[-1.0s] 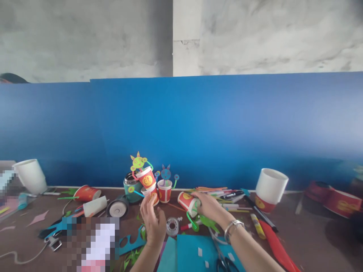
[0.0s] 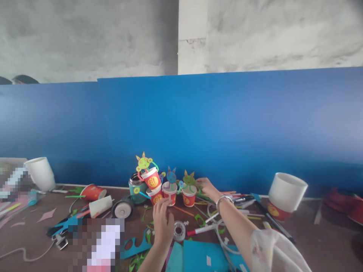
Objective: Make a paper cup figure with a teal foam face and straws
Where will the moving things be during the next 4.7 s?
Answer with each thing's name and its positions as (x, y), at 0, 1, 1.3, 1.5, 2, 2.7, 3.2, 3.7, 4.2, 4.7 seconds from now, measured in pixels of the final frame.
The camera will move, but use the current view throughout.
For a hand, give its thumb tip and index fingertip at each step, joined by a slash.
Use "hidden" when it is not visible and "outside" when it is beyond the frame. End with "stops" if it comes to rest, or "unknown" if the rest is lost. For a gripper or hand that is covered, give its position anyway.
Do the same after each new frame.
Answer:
right hand: (192, 179)/(191, 176) (193, 199)/(197, 190) unknown

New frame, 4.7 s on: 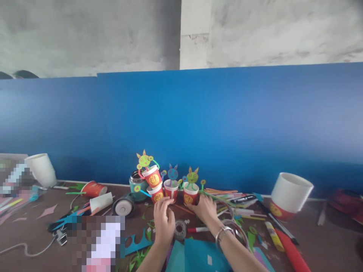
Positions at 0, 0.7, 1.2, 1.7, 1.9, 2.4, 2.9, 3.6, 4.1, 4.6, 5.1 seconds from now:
plain red paper cup: hidden hidden hidden hidden hidden hidden (297, 175) (200, 241) (200, 243) (192, 234) (197, 239)
black-handled scissors: hidden hidden outside outside outside outside outside outside (231, 266) (237, 262) (233, 264)
left hand: (167, 210)/(175, 202) (168, 211)/(175, 202) (167, 211)/(174, 202) (174, 215)/(180, 206) (182, 215)/(188, 210) (200, 236)/(206, 235) outside (214, 258)/(200, 233) (214, 259)/(202, 238) (203, 244)/(189, 227) (206, 251)/(187, 220)
right hand: (190, 203)/(198, 198) (193, 213)/(192, 212) (209, 216)/(203, 215) (233, 211)/(227, 207) (239, 219)/(238, 226) (309, 193)/(288, 180) (313, 179)/(294, 173) (234, 242)/(223, 231) outside/(226, 242) outside/(220, 234) outside/(224, 226)

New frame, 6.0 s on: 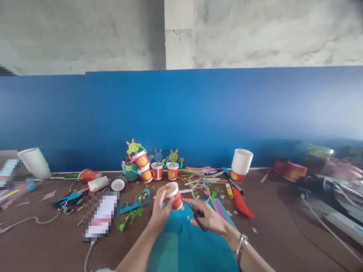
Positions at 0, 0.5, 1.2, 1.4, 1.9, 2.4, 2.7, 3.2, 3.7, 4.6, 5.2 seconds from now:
black-handled scissors: (197, 215) (197, 214) (198, 214) (192, 221) (193, 221) (192, 221) (201, 213) (194, 214) (201, 209) (198, 214) (197, 215)
left hand: (173, 196)/(172, 189) (172, 196)/(174, 193) (173, 195)/(173, 200) (173, 195)/(174, 200) (174, 195)/(175, 200) (174, 196)/(175, 200) (174, 196)/(176, 200) (176, 197)/(178, 201) (177, 198)/(180, 195) (177, 199)/(172, 187) (171, 191)/(167, 186)
right hand: (192, 222)/(181, 200) (192, 222)/(180, 199) (189, 218)/(180, 201) (195, 226)/(181, 202) (195, 225)/(181, 204) (195, 225)/(181, 203) (191, 209)/(182, 203) (188, 219)/(180, 205) (195, 202)/(198, 208) (195, 222)/(183, 204) (200, 222)/(190, 202)

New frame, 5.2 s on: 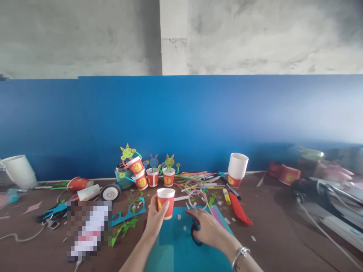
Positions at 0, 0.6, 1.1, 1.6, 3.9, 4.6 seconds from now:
black-handled scissors: (195, 226) (193, 233) stops
wooden stick: hidden hidden (214, 196) (208, 224) (212, 216) (210, 216)
left hand: (167, 200)/(163, 194) (169, 201)/(170, 195) (170, 202)/(167, 193) (168, 202)/(163, 194) (171, 208)/(169, 200) (169, 205)/(170, 202)
right hand: (198, 232)/(187, 210) (197, 228)/(191, 216) (214, 204)/(212, 205) (196, 217)/(196, 229) (198, 210)/(193, 216) (194, 210)/(189, 212)

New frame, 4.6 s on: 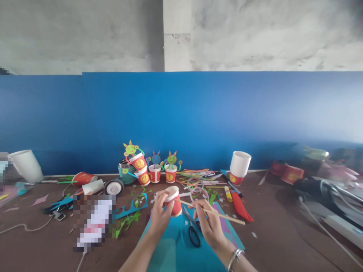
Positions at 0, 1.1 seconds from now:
wooden stick: (212, 212) (211, 228)
left hand: (171, 200)/(172, 197) (180, 206)/(171, 189)
right hand: (197, 206)/(191, 207) (190, 211)/(182, 203)

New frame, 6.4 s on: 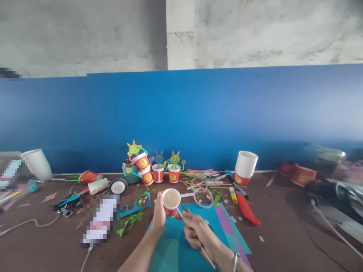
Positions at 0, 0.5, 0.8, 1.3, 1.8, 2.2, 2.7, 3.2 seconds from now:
plain red paper cup: (171, 202) (173, 203) (173, 203) (175, 201) (173, 202) (168, 197) (173, 203) (181, 204)
black-handled scissors: (191, 215) (191, 215) (191, 215) (191, 215) (191, 215) (191, 215) (198, 229) (202, 217)
wooden stick: (196, 238) (198, 242) (198, 242) (200, 233) (196, 219) (210, 209) (227, 215) (227, 215)
right hand: (181, 216)/(179, 217) (180, 214)/(178, 218) (181, 214)/(178, 219) (188, 209)/(184, 212) (189, 213)/(184, 214) (207, 208)/(203, 205) (207, 230)/(192, 204) (201, 214)/(190, 199)

